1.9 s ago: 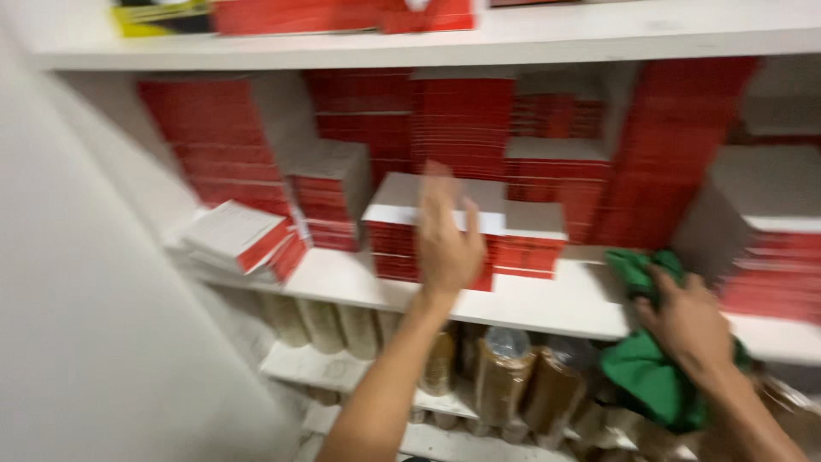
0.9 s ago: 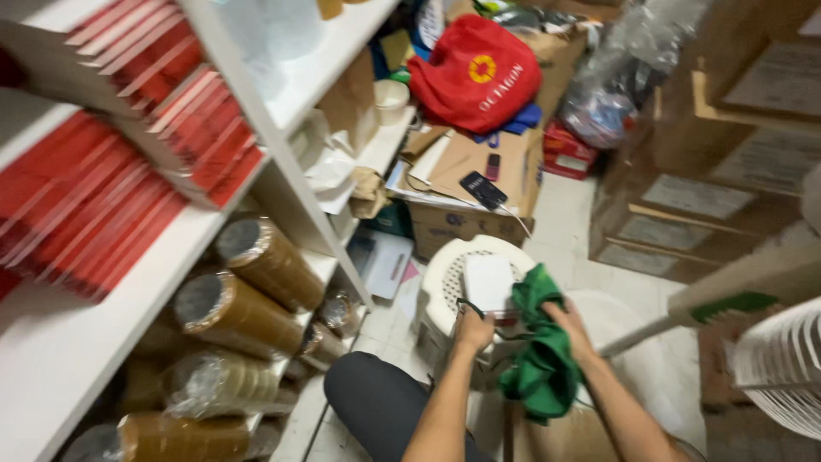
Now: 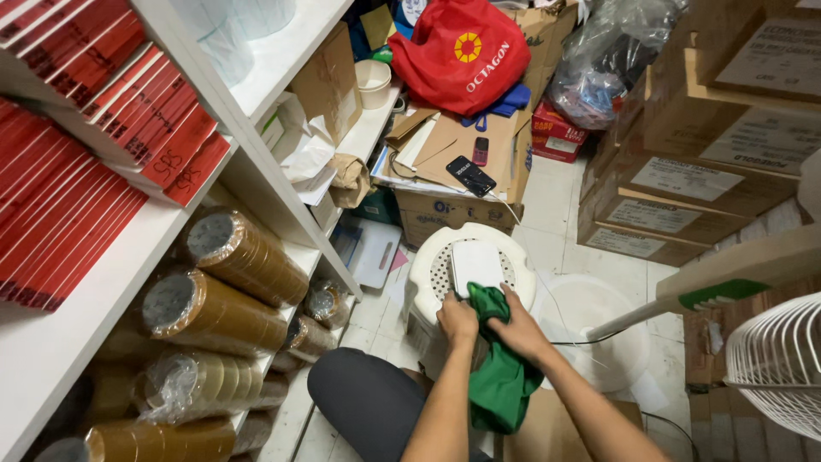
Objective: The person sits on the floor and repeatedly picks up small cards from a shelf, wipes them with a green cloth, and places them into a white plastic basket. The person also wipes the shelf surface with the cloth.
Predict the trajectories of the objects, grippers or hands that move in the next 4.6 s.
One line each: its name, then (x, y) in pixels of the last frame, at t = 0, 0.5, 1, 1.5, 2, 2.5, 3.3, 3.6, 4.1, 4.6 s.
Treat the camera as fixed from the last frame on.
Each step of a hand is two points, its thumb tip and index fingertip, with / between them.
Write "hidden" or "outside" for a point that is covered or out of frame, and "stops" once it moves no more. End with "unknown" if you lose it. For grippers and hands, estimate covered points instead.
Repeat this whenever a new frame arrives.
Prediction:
green cloth: (498, 366) (490, 371) (474, 369) (394, 376) (55, 438) outside (63, 418) (68, 455) (66, 441) (30, 411)
small white-backed notepad: (476, 266) (470, 265) (447, 253) (166, 348) outside outside outside outside outside outside
left hand: (463, 302)/(455, 293) (449, 283)/(436, 279) (433, 270)/(429, 267) (144, 363)/(133, 348) outside outside outside outside outside outside
right hand: (486, 322)/(498, 283) (475, 331)/(482, 288) (461, 325)/(473, 279) (359, 335)/(370, 277) outside outside outside outside outside outside

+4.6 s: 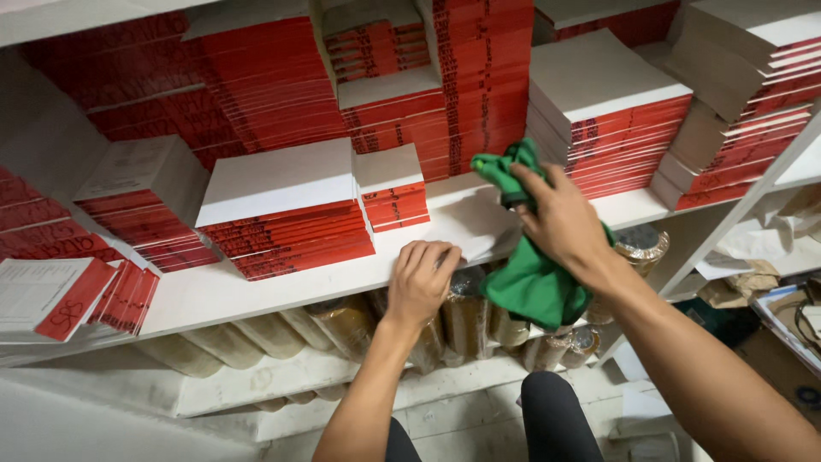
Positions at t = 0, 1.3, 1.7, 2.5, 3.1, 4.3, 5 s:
green cloth: (536, 250) (520, 262) (495, 294) (529, 260) (518, 265) (518, 263) (705, 457)
small white-backed notepad: (472, 234) (460, 244) (469, 239) (422, 219) (83, 108) (125, 162) hidden
left hand: (451, 259)/(458, 253) (444, 250)/(428, 236) (445, 249)/(431, 233) (396, 245)/(383, 221) (59, 172)/(39, 139) (138, 191)/(124, 176) (665, 295)/(676, 301)
right hand: (521, 213)/(514, 169) (488, 225)/(478, 214) (463, 252)/(449, 237) (510, 214)/(510, 187) (499, 223)/(499, 191) (501, 221)/(504, 187) (741, 447)/(772, 401)

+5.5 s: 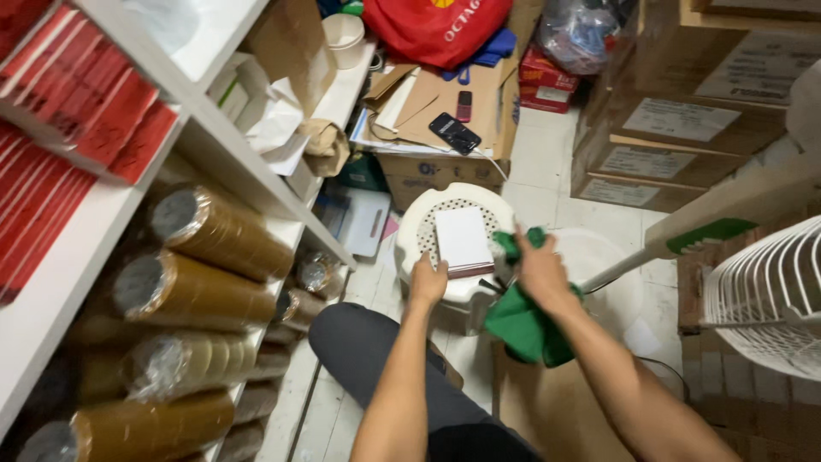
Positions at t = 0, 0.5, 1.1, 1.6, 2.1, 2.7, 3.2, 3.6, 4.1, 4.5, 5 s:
green cloth: (526, 308) (504, 321) (402, 280) (100, 419) (43, 411) (22, 428) (3, 444) (33, 400) (3, 384) outside (35, 416)
small white-backed notepad with photo cover: (463, 239) (459, 234) (269, 264) outside outside outside outside outside outside outside outside
left hand: (443, 260)/(428, 251) (447, 257)/(440, 248) (256, 270)/(251, 255) outside outside outside outside outside outside outside outside
right hand: (520, 268)/(513, 227) (501, 275)/(485, 251) (385, 237)/(394, 184) (34, 407)/outside outside outside outside outside outside outside outside

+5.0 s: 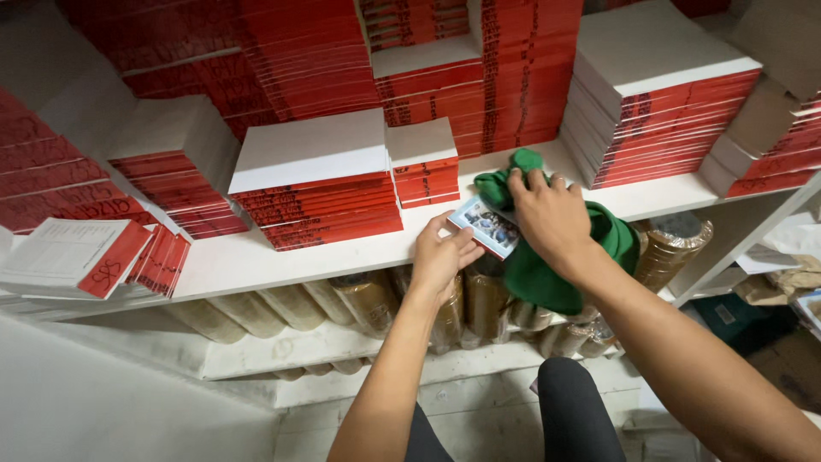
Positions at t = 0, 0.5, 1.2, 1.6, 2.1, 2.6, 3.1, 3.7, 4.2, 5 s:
green cloth: (552, 250) (549, 249) (555, 247) (551, 245) (551, 247) (541, 248) (539, 248) (538, 251) (538, 251) (536, 232)
small white-backed notepad with photo cover: (488, 225) (486, 224) (490, 224) (490, 226) (205, 165) (99, 129) (119, 130) (124, 126) (118, 127) (113, 125)
left hand: (472, 229)/(456, 211) (470, 227)/(454, 210) (440, 212)/(450, 211) (480, 231)/(463, 218) (244, 201)/(231, 190) (117, 156)/(118, 146) (178, 157)/(134, 152) (170, 137)/(137, 140) (189, 135)/(149, 119) (220, 113)/(179, 104)
right hand: (522, 207)/(510, 178) (520, 204)/(510, 176) (524, 205)/(525, 172) (529, 206)/(531, 165) (529, 204)/(534, 160) (528, 207)/(535, 162) (530, 206)/(532, 163) (528, 209)/(530, 165) (528, 210)/(531, 168) (530, 204)/(527, 177)

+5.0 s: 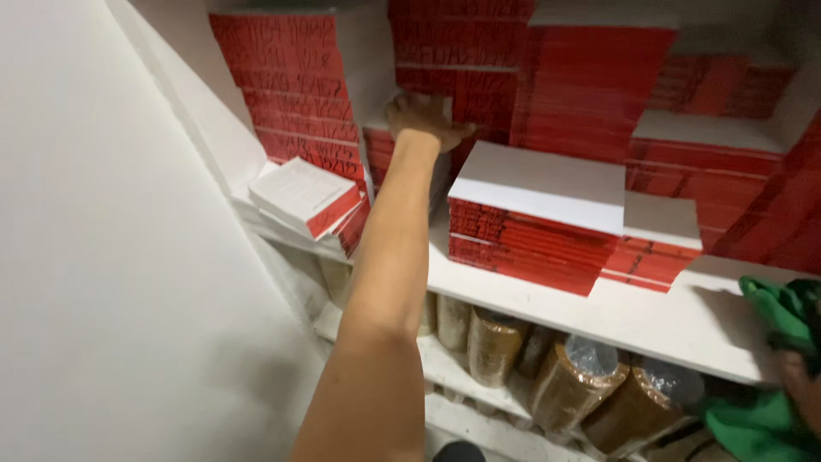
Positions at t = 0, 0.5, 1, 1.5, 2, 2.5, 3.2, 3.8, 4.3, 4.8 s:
green cloth: (772, 379) (777, 382) (781, 386) outside outside outside outside outside (800, 432) (781, 461)
small white-backed notepad with photo cover: (417, 113) (412, 118) (400, 115) (486, 128) stops
small white-backed notepad with blue photo cover: hidden hidden hidden hidden outside outside outside (727, 350) (733, 352) (772, 344)
left hand: (477, 124)/(440, 105) (470, 106)/(430, 90) (466, 84)/(434, 75) outside outside outside outside (671, 297)/(670, 289) (713, 389)/(683, 288) (703, 388)/(679, 285)

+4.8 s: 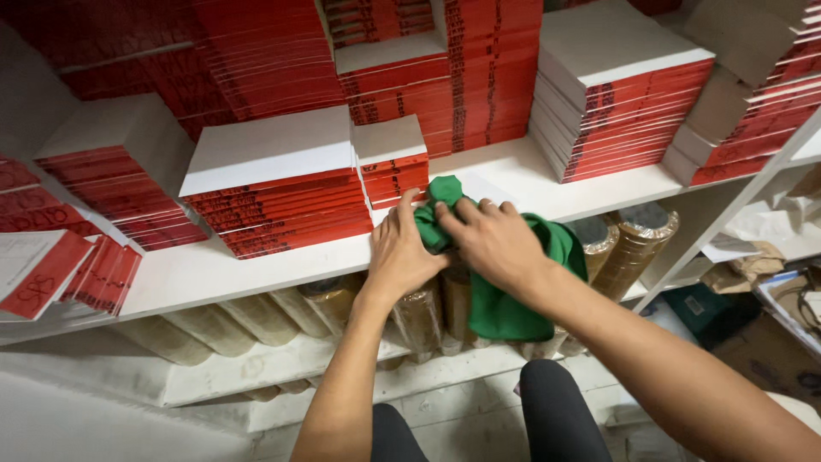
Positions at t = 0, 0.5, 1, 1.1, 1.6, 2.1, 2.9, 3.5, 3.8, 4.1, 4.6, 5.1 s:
green cloth: (513, 280) (503, 259) (524, 246) (539, 242) (553, 213) (502, 261) (542, 242) (509, 239) (514, 242) (513, 244) (510, 249) (601, 275)
small white-backed notepad with blue photo cover: (472, 205) (454, 224) (454, 222) (461, 214) (473, 182) (446, 230) (457, 213) (41, 128) (51, 123) (63, 126) (56, 126) (78, 115)
left hand: (458, 258)/(416, 190) (460, 263)/(415, 186) (451, 260)/(423, 198) (447, 255)/(437, 216) (435, 186)/(431, 183) (432, 221)/(430, 217) (414, 226)/(412, 220) outside (54, 142)/(55, 134) (78, 156)/(69, 137) (101, 144)/(84, 149) (321, 169)/(302, 147)
right hand: (468, 229)/(446, 203) (476, 225)/(460, 197) (490, 212)/(477, 182) (515, 200)/(507, 166) (533, 166)/(544, 100) (473, 219)/(458, 185) (529, 188)/(521, 161) (499, 208)/(500, 162) (501, 205)/(504, 173) unknown

